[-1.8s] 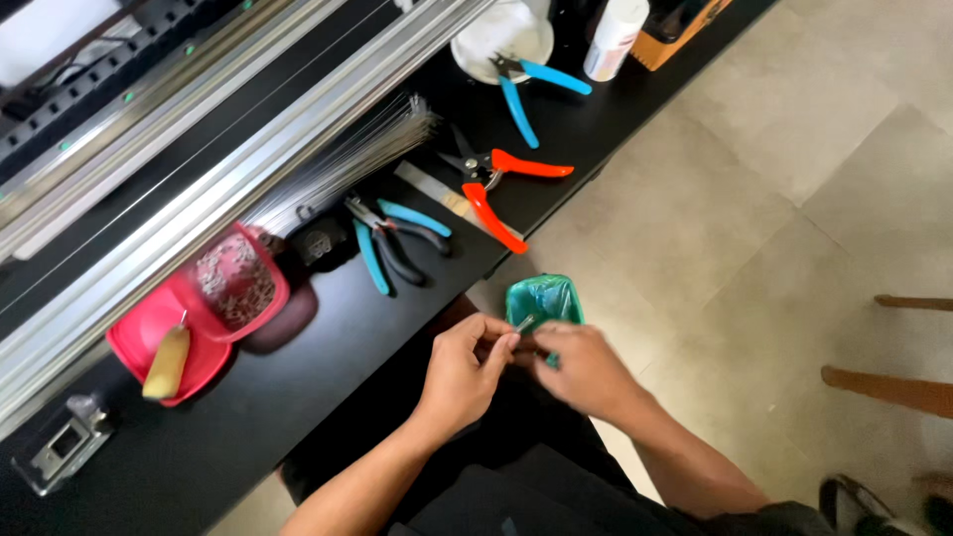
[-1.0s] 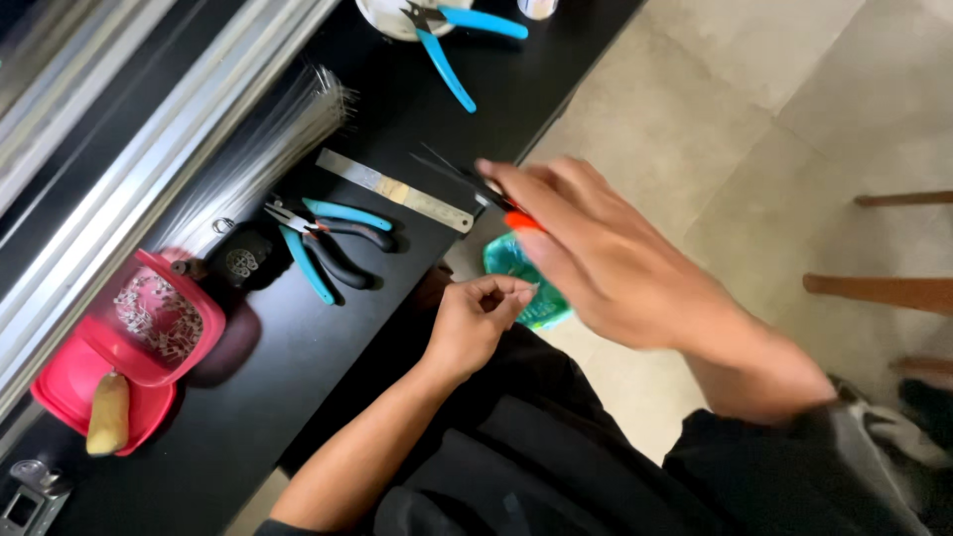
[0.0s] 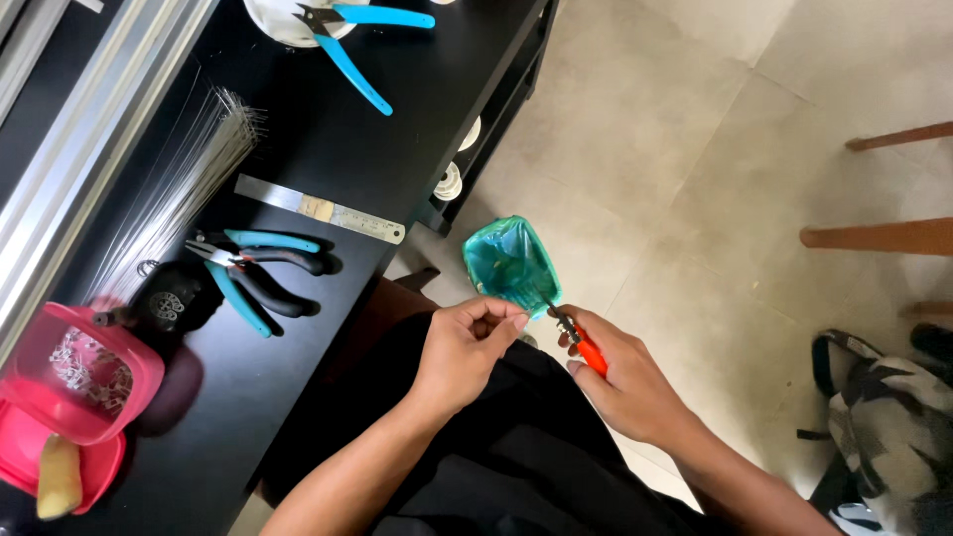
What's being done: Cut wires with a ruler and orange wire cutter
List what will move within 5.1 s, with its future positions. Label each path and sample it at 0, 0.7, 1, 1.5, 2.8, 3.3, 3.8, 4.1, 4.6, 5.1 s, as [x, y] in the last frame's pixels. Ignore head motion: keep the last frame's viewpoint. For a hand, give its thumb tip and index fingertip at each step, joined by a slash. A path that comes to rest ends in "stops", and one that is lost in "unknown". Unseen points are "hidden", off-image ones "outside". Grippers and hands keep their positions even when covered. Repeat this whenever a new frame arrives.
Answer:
orange-handled wire cutter: [578, 339] [574, 309] [563, 323] [556, 328] [350, 148] stops
bunch of long thin wires: [533, 314] [526, 291] [518, 287] [519, 295] outside outside outside [268, 534] outside [212, 517]
left hand: [523, 318]/[525, 324] [513, 298]/[519, 294] [516, 293]/[517, 294] [517, 296]/[520, 301] outside unknown
right hand: [578, 365]/[550, 315] [566, 340]/[544, 287] [566, 350]/[541, 300] [560, 352]/[533, 315] [195, 383]/[145, 355] outside [491, 341]/[489, 325] [369, 292]/[382, 285] [307, 301]/[320, 305] [368, 290]/[368, 302]

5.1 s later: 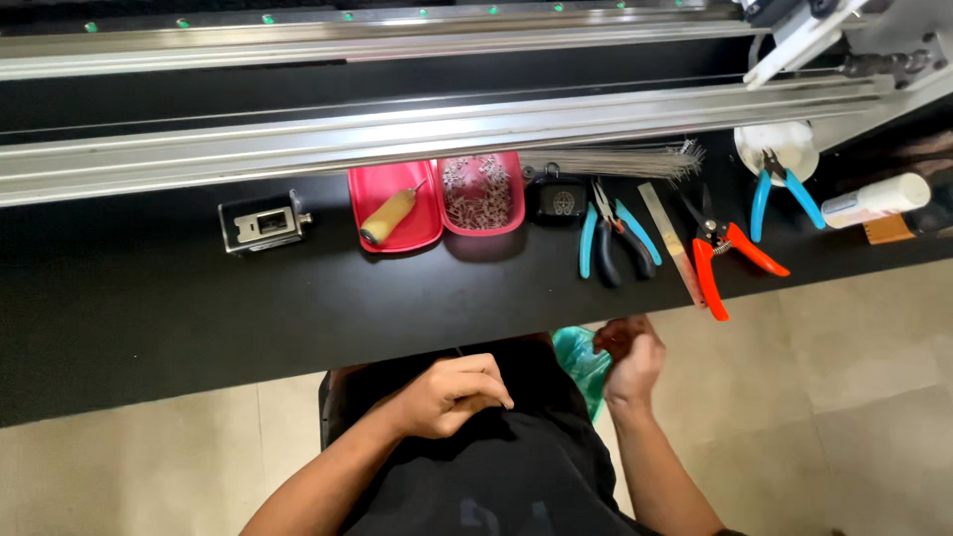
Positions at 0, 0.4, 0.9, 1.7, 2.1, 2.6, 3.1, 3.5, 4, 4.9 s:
small steel ruler: [673, 244] [683, 261] [502, 459] [442, 432] [440, 430] [440, 425] [426, 447] [422, 451] [410, 449] [410, 450]
bunch of long thin wires: [459, 354] [451, 365] [453, 402] [463, 388] [461, 385] [464, 381] [460, 405] [456, 407] [439, 381] [441, 361]
left hand: [500, 394]/[514, 405] [507, 422]/[508, 418] [504, 522]/[490, 463] [476, 393]/[476, 396] [479, 399]/[475, 411] [482, 397]/[485, 398] [471, 432]/[467, 443] [466, 438]/[463, 446] [425, 389]/[447, 391] [432, 388]/[446, 414]
right hand: [621, 316]/[605, 321] [725, 298]/[657, 319] [562, 491]/[554, 522] [498, 441]/[468, 418] [481, 454]/[463, 431] [478, 446]/[464, 423] [456, 381]/[448, 380] [451, 379]/[441, 367] [437, 363]/[436, 350] [539, 375]/[527, 363]

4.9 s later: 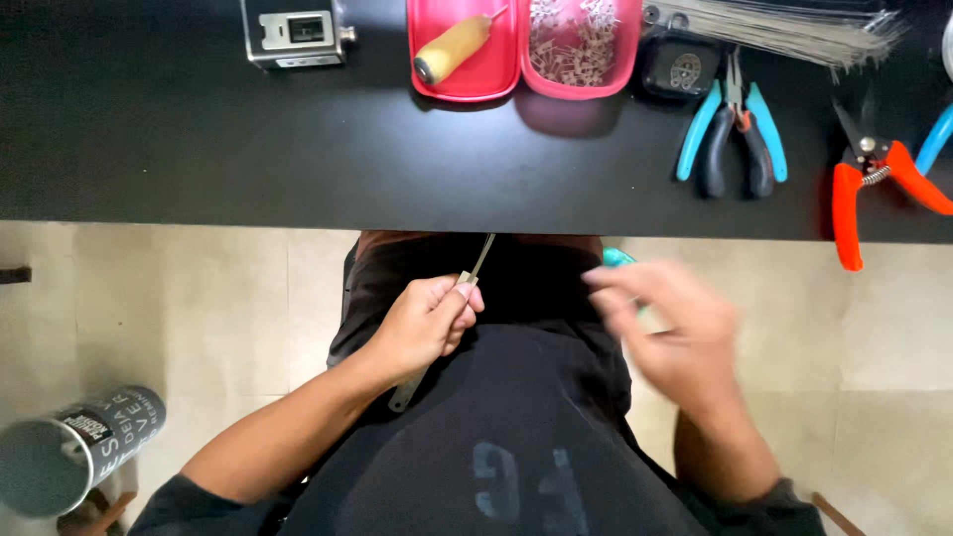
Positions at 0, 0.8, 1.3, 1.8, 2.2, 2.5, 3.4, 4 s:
orange-handled wire cutter: [871, 167] [894, 192] [497, 307] [457, 277] [469, 280] [494, 296] [550, 276] [558, 238]
small steel ruler: [433, 342] [424, 345] [431, 296] [431, 292] [435, 293] [444, 308] [436, 314] [431, 317]
bunch of long thin wires: [482, 256] [470, 257] [451, 262] [452, 264] [459, 262] [489, 260] [489, 260] [479, 288]
left hand: [468, 284]/[478, 314] [456, 288]/[468, 315] [438, 288]/[456, 312] [440, 289]/[460, 315] [444, 291]/[468, 308] [445, 296]/[468, 319] [468, 289]/[495, 253] [481, 253]/[488, 258]
right hand: [602, 292]/[590, 276] [872, 225]/[878, 221] [534, 332]/[500, 309] [488, 314]/[461, 287] [492, 314]/[469, 295] [514, 331]/[491, 302] [523, 252]/[548, 215] [496, 241]/[491, 218]

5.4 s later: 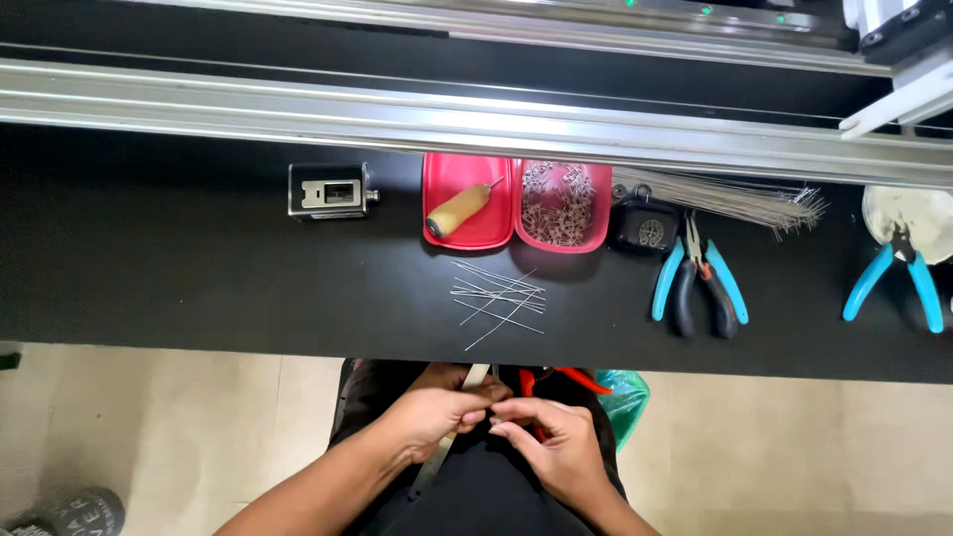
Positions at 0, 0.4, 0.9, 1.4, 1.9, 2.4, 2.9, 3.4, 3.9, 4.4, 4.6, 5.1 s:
orange-handled wire cutter: [551, 378] [551, 378] [551, 378] [551, 378] [551, 378] [551, 378] [535, 397] [495, 444] [479, 436] [580, 491] [658, 457] [590, 408]
small steel ruler: [448, 432] [442, 423] [435, 442] [445, 444] [446, 438] [441, 441] [412, 463] [404, 479] [408, 480] [469, 422] [443, 342] [428, 397]
bunch of long thin wires: [496, 387] [489, 393] [485, 421] [486, 379] [484, 374] [481, 372] [463, 379] [462, 379] [472, 381] [520, 398] stops
bunch of short cut wires: hidden hidden hidden hidden hidden hidden hidden hidden hidden [479, 417] [527, 319] [501, 288]
left hand: [507, 382]/[490, 399] [498, 400]/[495, 410] [494, 441]/[487, 447] [476, 382]/[490, 397] [479, 384]/[494, 396] [472, 388]/[486, 409] [443, 421]/[456, 446] [445, 415]/[458, 445] [449, 419]/[464, 440] [465, 430]/[477, 443] [498, 345]/[504, 349] [495, 356]/[498, 340]
right hand: [493, 422]/[496, 407] [497, 436]/[502, 400] [499, 356]/[499, 352] [490, 353]/[492, 358] [489, 356]/[491, 368] [489, 361]/[491, 370] [549, 417]/[561, 357] [538, 466]/[490, 422] [495, 459]/[460, 425] [587, 515]/[551, 463] [642, 479]/[612, 429] [542, 369]/[569, 329]

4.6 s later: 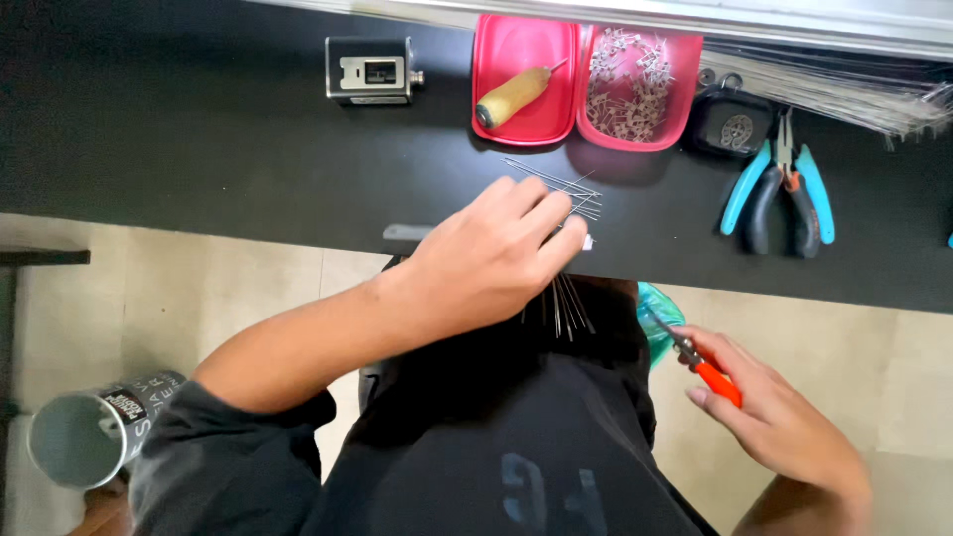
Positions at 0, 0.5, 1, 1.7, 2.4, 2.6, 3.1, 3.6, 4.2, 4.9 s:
orange-handled wire cutter: [703, 369] [635, 322] [583, 287] stops
small steel ruler: [484, 238] [464, 299] [451, 339] [476, 339] [487, 336] [489, 333] [492, 340] [487, 335] [474, 331] [506, 288]
bunch of long thin wires: [564, 307] [564, 307] [564, 307] [525, 301] [540, 300] [546, 303] [562, 302] [543, 299] [532, 296] [546, 298]
bunch of short cut wires: [572, 226] [546, 191] stops
left hand: [542, 244]/[549, 248] [542, 248]/[547, 232] [497, 267]/[508, 280] [536, 295]/[538, 303] [544, 310]/[539, 312] [546, 317]/[542, 316] [549, 322]/[548, 320] [541, 331]/[536, 329] [532, 295]/[533, 297] [546, 309]/[532, 323]
right hand: [678, 392]/[650, 344] [581, 284]/[613, 245] [583, 279]/[583, 268] [539, 275]/[539, 260] [536, 337]/[539, 320] [534, 345]/[542, 320] [546, 345]/[555, 328] [523, 353]/[528, 299] [524, 343]/[522, 332] [534, 345]/[522, 332]

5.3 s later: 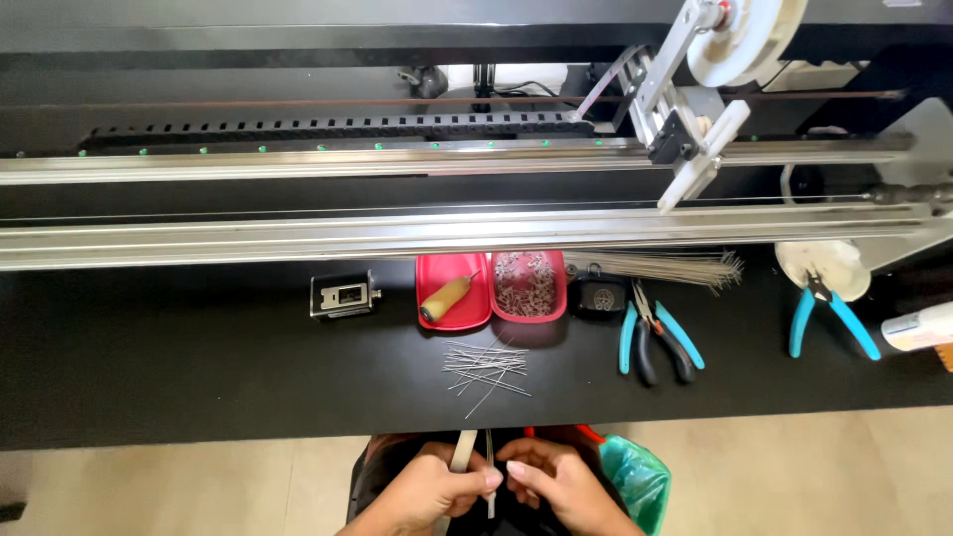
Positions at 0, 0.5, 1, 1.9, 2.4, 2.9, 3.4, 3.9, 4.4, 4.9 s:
orange-handled wire cutter: [581, 433] [581, 433] [581, 433] [581, 433] [534, 457] [563, 474] [515, 517] [526, 527] [594, 464] [546, 494]
small steel ruler: [460, 459] [454, 484] [445, 522] [449, 516] outside outside outside outside [435, 398] [427, 488]
bunch of long thin wires: [490, 469] [489, 491] [481, 485] [474, 455] [466, 457] [460, 460] [464, 460] [477, 468] stops
bunch of short cut wires: hidden hidden hidden hidden hidden hidden hidden [479, 528] [515, 374] [486, 367]
left hand: [502, 480]/[488, 490] [496, 513]/[484, 520] [472, 458]/[487, 460] [479, 455]/[495, 470] [459, 487]/[473, 505] [448, 506]/[463, 525] [455, 505]/[470, 527] [453, 504]/[468, 531] [490, 389]/[486, 392] [428, 492]/[448, 500]
right hand: [500, 479]/[502, 473] [488, 446]/[484, 438] [488, 439]/[496, 441] [472, 435]/[479, 446] [500, 464]/[514, 438] [558, 485]/[554, 446] outside/[476, 502] outside/[493, 508] [587, 490]/[578, 433] [523, 446]/[521, 431]

